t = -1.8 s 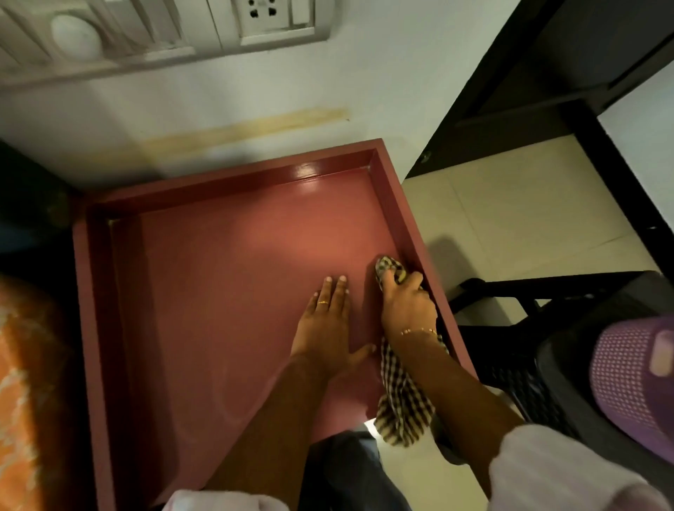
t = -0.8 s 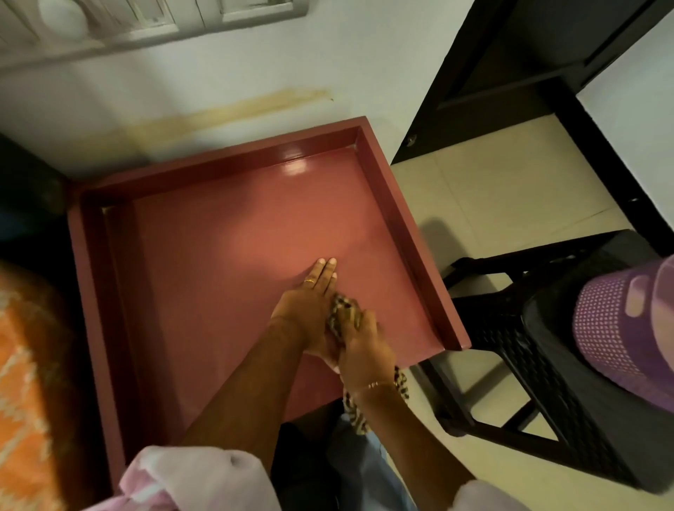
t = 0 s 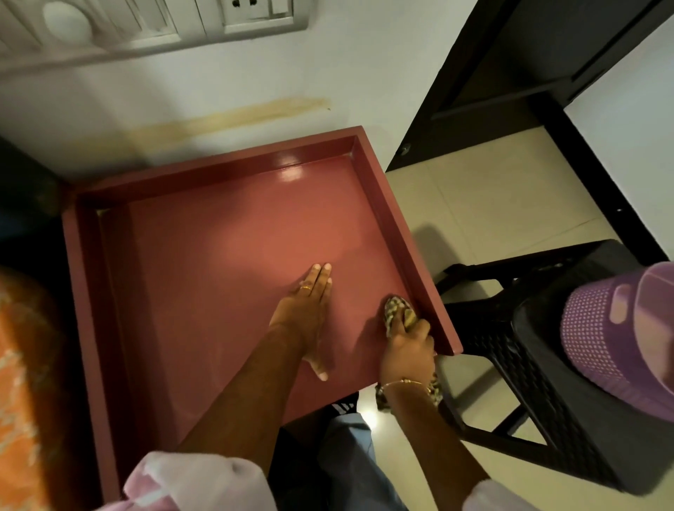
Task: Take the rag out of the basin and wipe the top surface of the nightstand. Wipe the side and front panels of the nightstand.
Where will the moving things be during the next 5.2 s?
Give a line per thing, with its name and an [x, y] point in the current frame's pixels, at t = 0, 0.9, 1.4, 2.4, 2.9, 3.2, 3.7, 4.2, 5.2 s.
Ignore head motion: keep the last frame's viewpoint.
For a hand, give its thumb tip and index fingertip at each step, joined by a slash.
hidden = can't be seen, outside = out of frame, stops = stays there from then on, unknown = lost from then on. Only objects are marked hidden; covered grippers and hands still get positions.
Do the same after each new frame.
yellow and black checkered rag: [402, 342] [342, 386] [331, 378] [296, 374] [284, 364] [284, 366] [253, 358] [258, 343] [264, 391]
left hand: [327, 376]/[331, 271] [303, 361]/[253, 334] [258, 368]/[210, 330] [164, 375]/[125, 346] [156, 379]/[122, 335] [152, 382]/[117, 333] [136, 374]/[96, 344] [142, 381]/[102, 350] [136, 390]/[115, 355]
right hand: [395, 362]/[393, 337] [344, 340]/[331, 310] [291, 334]/[304, 313] [232, 384]/[204, 373] [210, 380]/[182, 356] [194, 371]/[177, 344] [162, 386]/[130, 370] [169, 370]/[138, 350] [158, 436]/[134, 413]

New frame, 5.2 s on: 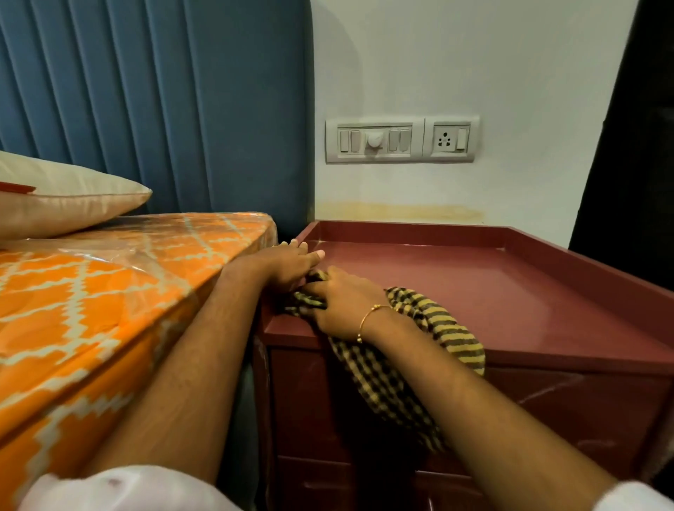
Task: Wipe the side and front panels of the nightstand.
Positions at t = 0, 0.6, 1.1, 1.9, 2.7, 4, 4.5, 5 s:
yellow and black checkered rag: [400, 342] [447, 348] [418, 355] [465, 405] [649, 447] outside outside outside
left hand: [312, 255]/[311, 240] [353, 278]/[356, 258] [354, 289]/[352, 277] [424, 309]/[417, 298] [604, 313]/[584, 292] [668, 359]/[661, 306] [672, 359]/[663, 306] [673, 357]/[663, 304]
right hand: [297, 304]/[293, 281] [382, 358]/[353, 340] [337, 341]/[328, 342] [461, 369]/[435, 338] [663, 397]/[665, 356] [644, 482]/[638, 455] [652, 481]/[652, 472] [642, 479]/[652, 471]

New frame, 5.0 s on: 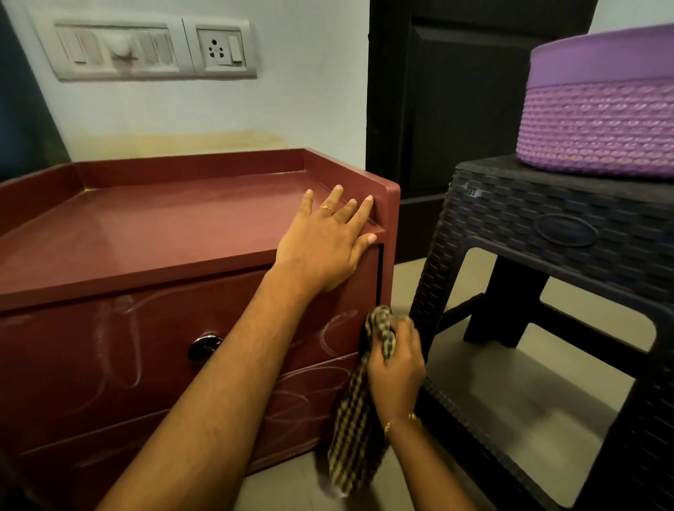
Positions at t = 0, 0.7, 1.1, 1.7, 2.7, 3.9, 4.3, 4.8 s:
yellow and black checkered rag: [362, 398] [376, 413] [358, 366] [347, 397] [326, 410] [313, 370] [289, 381] [297, 399]
left hand: [373, 229]/[370, 188] [370, 225]/[369, 191] [340, 217]/[339, 190] [341, 217]/[333, 195] [337, 218]/[330, 196] [204, 340]/[150, 321] [206, 344]/[148, 331] [205, 356]/[198, 329]
right hand: [377, 332]/[385, 323] [381, 357]/[387, 346] [370, 319]/[372, 301] [352, 350]/[354, 332] [317, 371]/[321, 350] [336, 294]/[341, 274] [304, 313]/[299, 283] [293, 373]/[282, 335]

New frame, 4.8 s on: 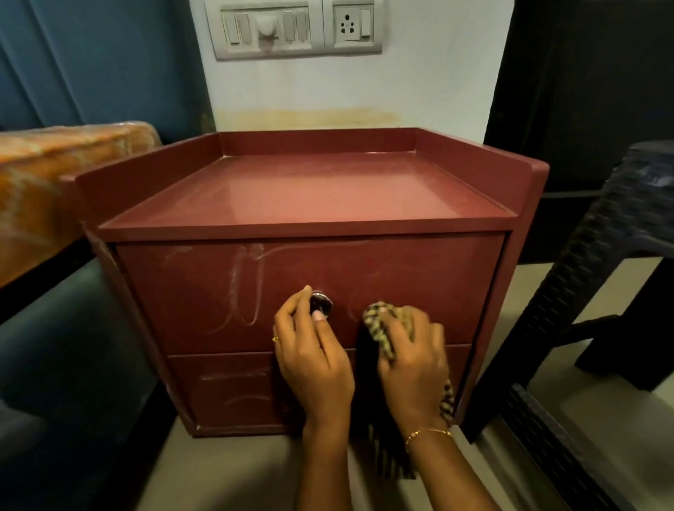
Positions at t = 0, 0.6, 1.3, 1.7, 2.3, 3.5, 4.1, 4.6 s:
yellow and black checkered rag: [388, 374] [392, 356] [379, 391] [385, 394] [375, 438] [333, 356] [321, 335] [322, 338]
left hand: [315, 311]/[309, 286] [304, 313]/[307, 285] [315, 312]/[305, 288] [309, 309]/[303, 287] [307, 310]/[304, 287] [258, 308]/[306, 294] [251, 288]/[310, 294] [231, 295]/[296, 290]
right hand: [385, 348]/[381, 309] [384, 330]/[383, 292] [386, 358]/[382, 324] [404, 351]/[405, 325] [392, 364]/[396, 350] [327, 325]/[324, 297] [307, 281]/[305, 271] [301, 279]/[308, 265]

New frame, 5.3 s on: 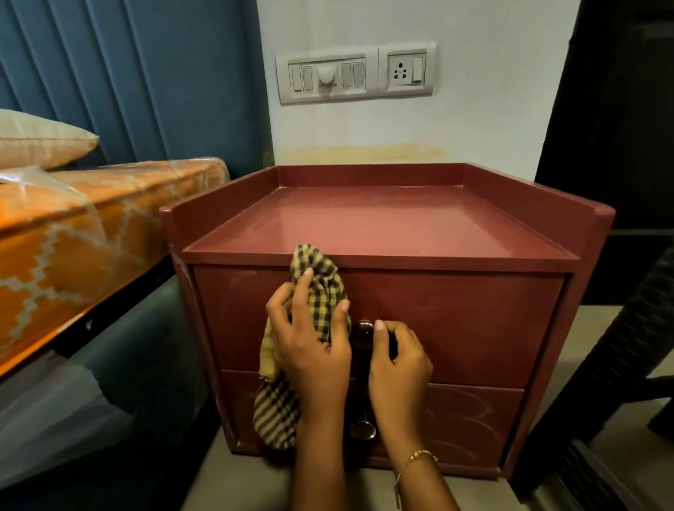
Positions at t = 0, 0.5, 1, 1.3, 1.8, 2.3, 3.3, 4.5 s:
yellow and black checkered rag: [297, 342] [269, 340] [311, 348] [304, 369] [313, 401] [306, 422] [204, 318] [197, 380]
left hand: [342, 302]/[308, 270] [248, 291]/[209, 284] [300, 310]/[276, 301] [319, 331]/[297, 318] [299, 369]/[278, 358] [267, 383]/[249, 376] [186, 291]/[148, 249] [213, 346]/[207, 298]
right hand: [376, 323]/[371, 328] [360, 326]/[363, 327] [372, 326]/[365, 326] [374, 328]/[366, 328] [374, 328]/[366, 326] [367, 327]/[363, 328] [344, 266]/[341, 242] [327, 298]/[313, 264]

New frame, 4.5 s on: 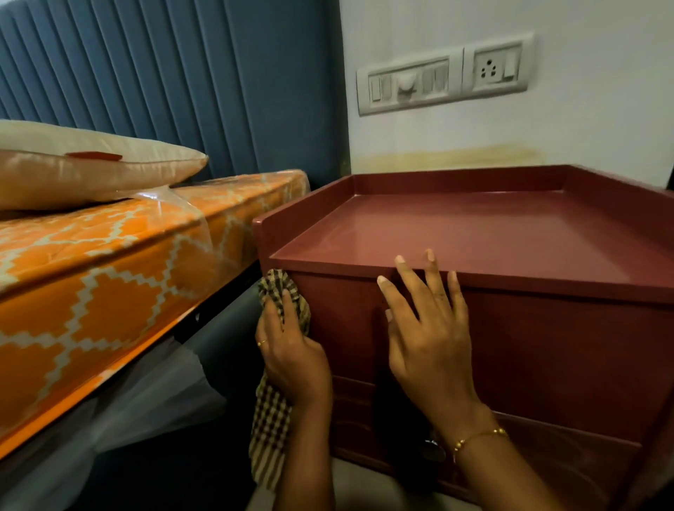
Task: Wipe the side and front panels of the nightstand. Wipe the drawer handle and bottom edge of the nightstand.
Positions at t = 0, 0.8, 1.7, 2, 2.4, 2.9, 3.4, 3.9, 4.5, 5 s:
yellow and black checkered rag: [276, 374] [310, 427] [312, 432] [333, 470] [336, 488] [339, 494] [365, 500] outside outside [381, 485]
left hand: [291, 344]/[287, 300] [313, 427]/[303, 379] [320, 423]/[301, 386] [320, 451]/[302, 428] [308, 447]/[293, 426] [315, 449]/[296, 422] [335, 455]/[332, 444] [342, 452]/[327, 440] [361, 466]/[359, 450] [344, 457]/[323, 428]
right hand: [399, 311]/[386, 276] [414, 390]/[407, 375] [409, 416]/[400, 394] [415, 409]/[403, 386] [404, 457]/[391, 436] [400, 451]/[384, 427] [412, 472]/[399, 446] [425, 455]/[408, 429] [431, 446]/[430, 435] [432, 445]/[431, 437]

